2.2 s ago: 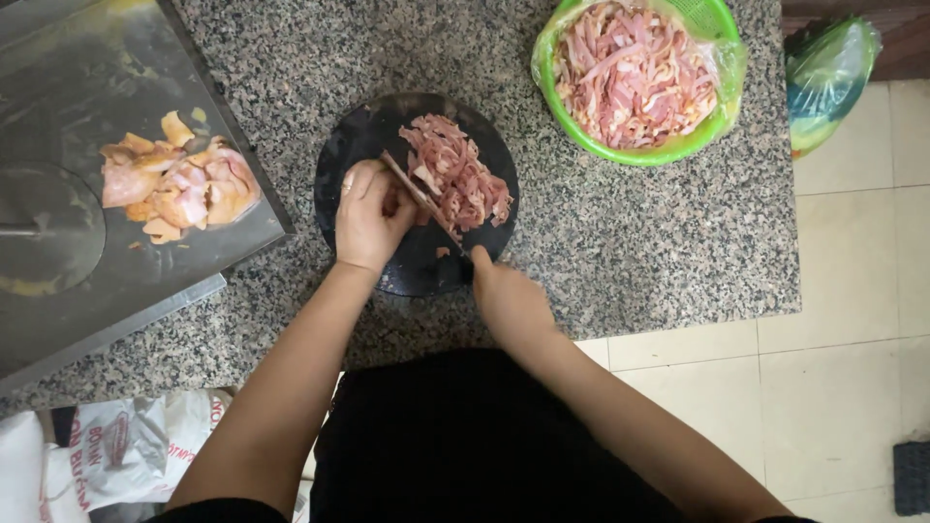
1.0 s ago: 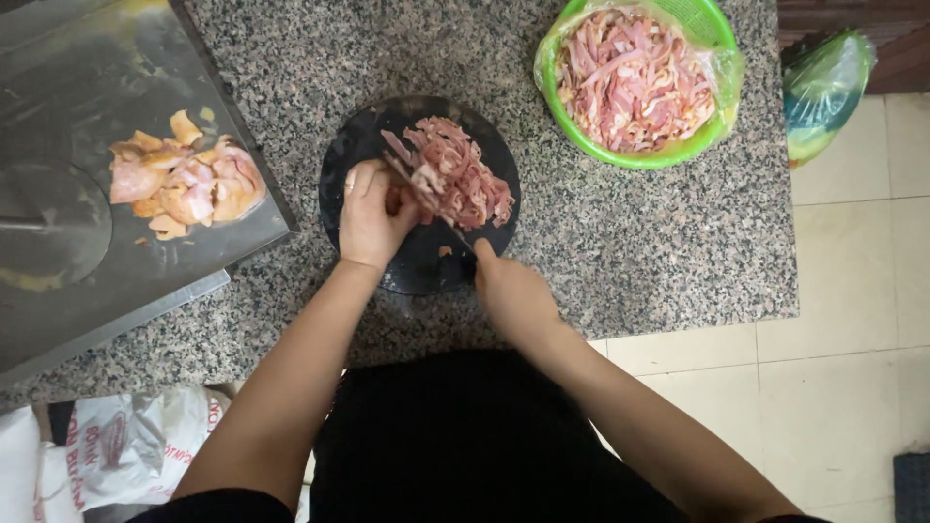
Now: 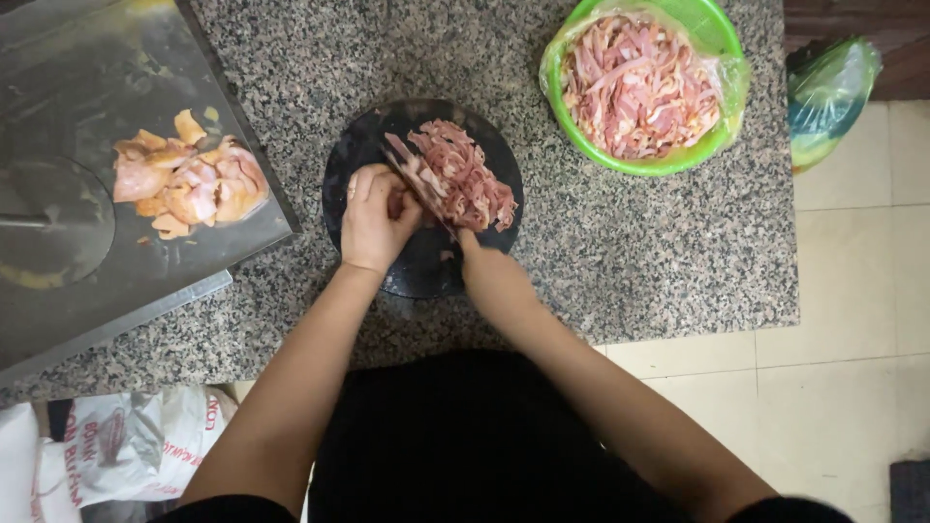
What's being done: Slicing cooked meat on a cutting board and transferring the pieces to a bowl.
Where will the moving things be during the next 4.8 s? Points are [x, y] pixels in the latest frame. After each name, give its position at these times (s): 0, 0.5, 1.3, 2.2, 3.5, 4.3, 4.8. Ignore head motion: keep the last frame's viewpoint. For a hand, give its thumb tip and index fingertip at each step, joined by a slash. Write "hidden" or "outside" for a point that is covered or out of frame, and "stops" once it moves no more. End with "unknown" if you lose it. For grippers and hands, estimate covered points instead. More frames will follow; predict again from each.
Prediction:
kitchen knife: [423, 195] [409, 186] [435, 200] [428, 208] [430, 210] stops
right hand: [475, 264]/[466, 245] [449, 255]/[450, 226] [485, 263]/[486, 250] [483, 276]/[473, 242] [486, 275]/[470, 245] [490, 281]/[488, 258] [488, 286]/[478, 254]

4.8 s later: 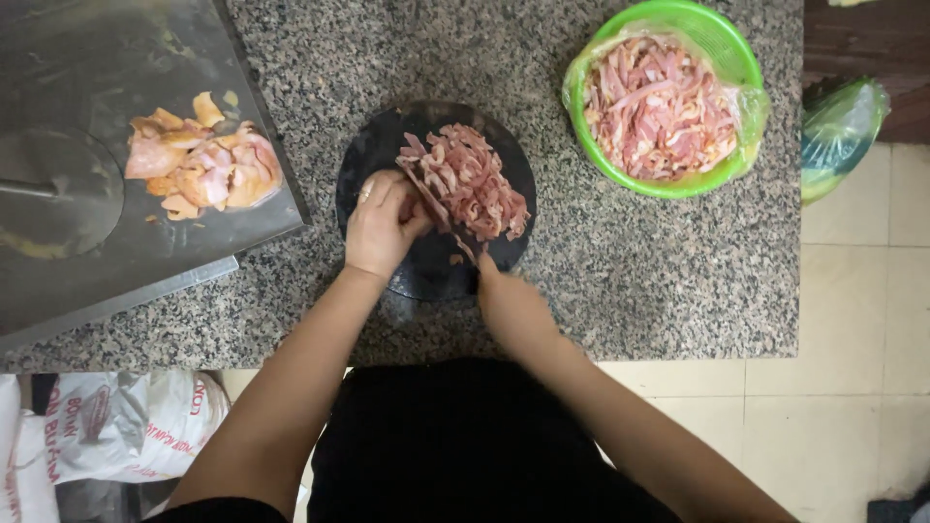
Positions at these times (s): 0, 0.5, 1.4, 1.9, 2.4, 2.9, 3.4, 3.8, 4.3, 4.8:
kitchen knife: [442, 215] [442, 210] [446, 215] [417, 186] [415, 180] [443, 211] [424, 193] [427, 195] [427, 193] [448, 223]
right hand: [493, 290]/[485, 258] [489, 281]/[479, 247] [493, 286]/[494, 259] [459, 253]/[455, 231] [456, 245]/[454, 224] [485, 274]/[485, 255] [456, 252]/[465, 246] [456, 254]/[463, 247] [460, 254]/[465, 248] [490, 292]/[492, 266]

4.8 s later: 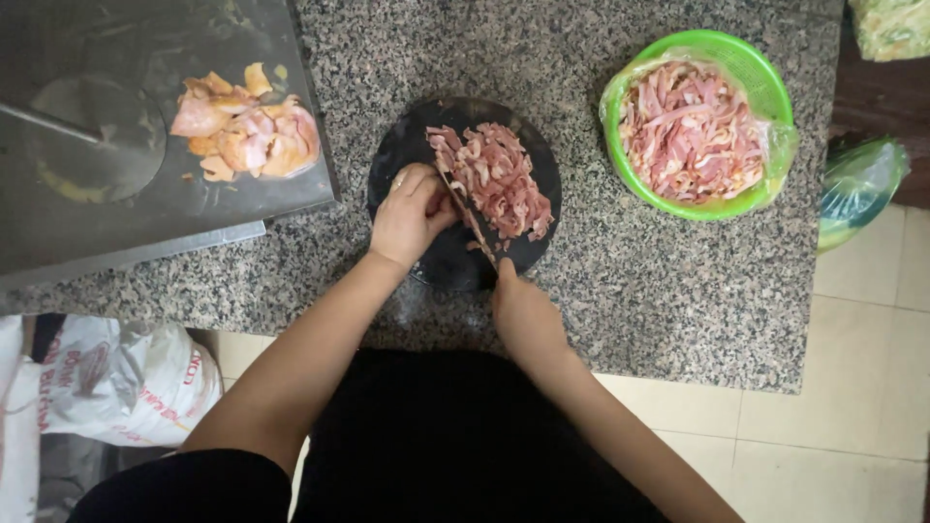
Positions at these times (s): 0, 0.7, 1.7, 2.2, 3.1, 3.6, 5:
kitchen knife: [471, 221] [433, 170] [461, 211] [458, 205] [453, 208] [469, 212] [459, 218]
right hand: [506, 293]/[509, 268] [473, 237]/[466, 214] [501, 278]/[493, 251] [496, 273]/[493, 253] [499, 278]/[487, 250] [514, 282]/[511, 254] [500, 290]/[496, 268]

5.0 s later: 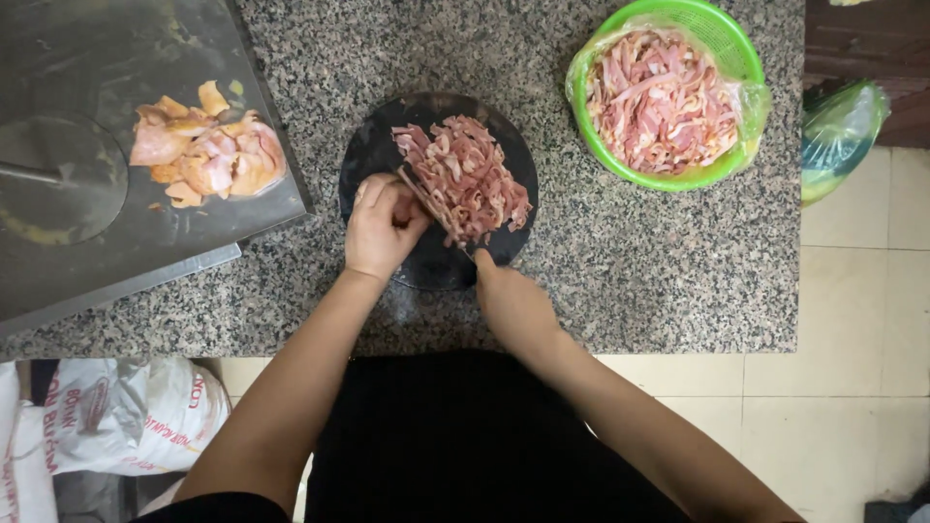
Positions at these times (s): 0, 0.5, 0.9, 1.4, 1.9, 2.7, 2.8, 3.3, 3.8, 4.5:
kitchen knife: [439, 215] [428, 203] [445, 212] [406, 182] [405, 178] [429, 207] [438, 222] [454, 210] [441, 219] [444, 223]
left hand: [417, 210]/[411, 197] [418, 211]/[411, 199] [419, 210]/[409, 201] [415, 211]/[412, 202] [417, 210]/[412, 200] [418, 212]/[411, 205] [419, 213]/[412, 204] [416, 212]/[412, 201] [421, 211]/[405, 217] [423, 213]/[414, 195]
right hand: [486, 284]/[481, 262] [477, 268]/[471, 250] [491, 274]/[488, 245] [461, 244]/[451, 215] [453, 238]/[445, 216] [478, 274]/[472, 255] [490, 290]/[484, 267] [493, 275]/[494, 248] [494, 286]/[488, 264] [498, 298]/[491, 270]

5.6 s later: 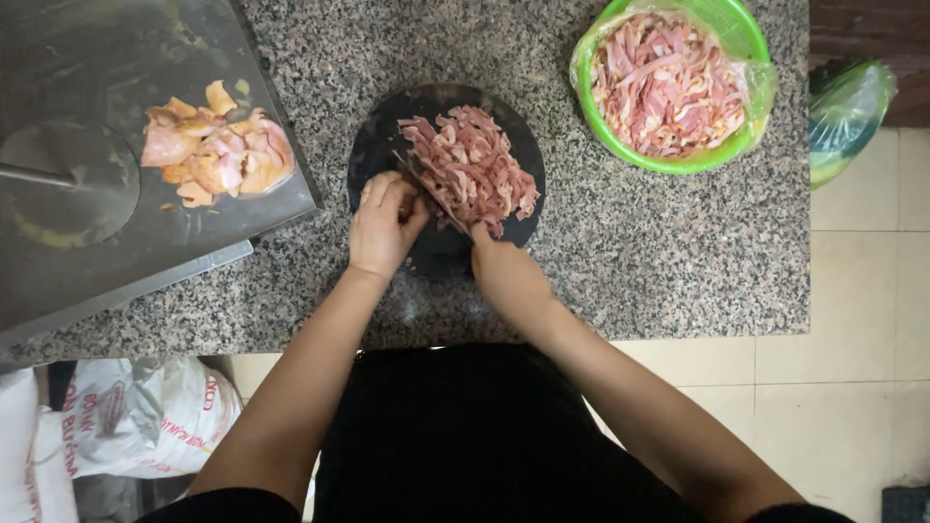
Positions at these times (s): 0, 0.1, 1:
kitchen knife: [436, 196] [444, 208] [454, 214]
right hand: [482, 253]/[478, 240] [495, 270]/[489, 248] [503, 280]/[500, 251]

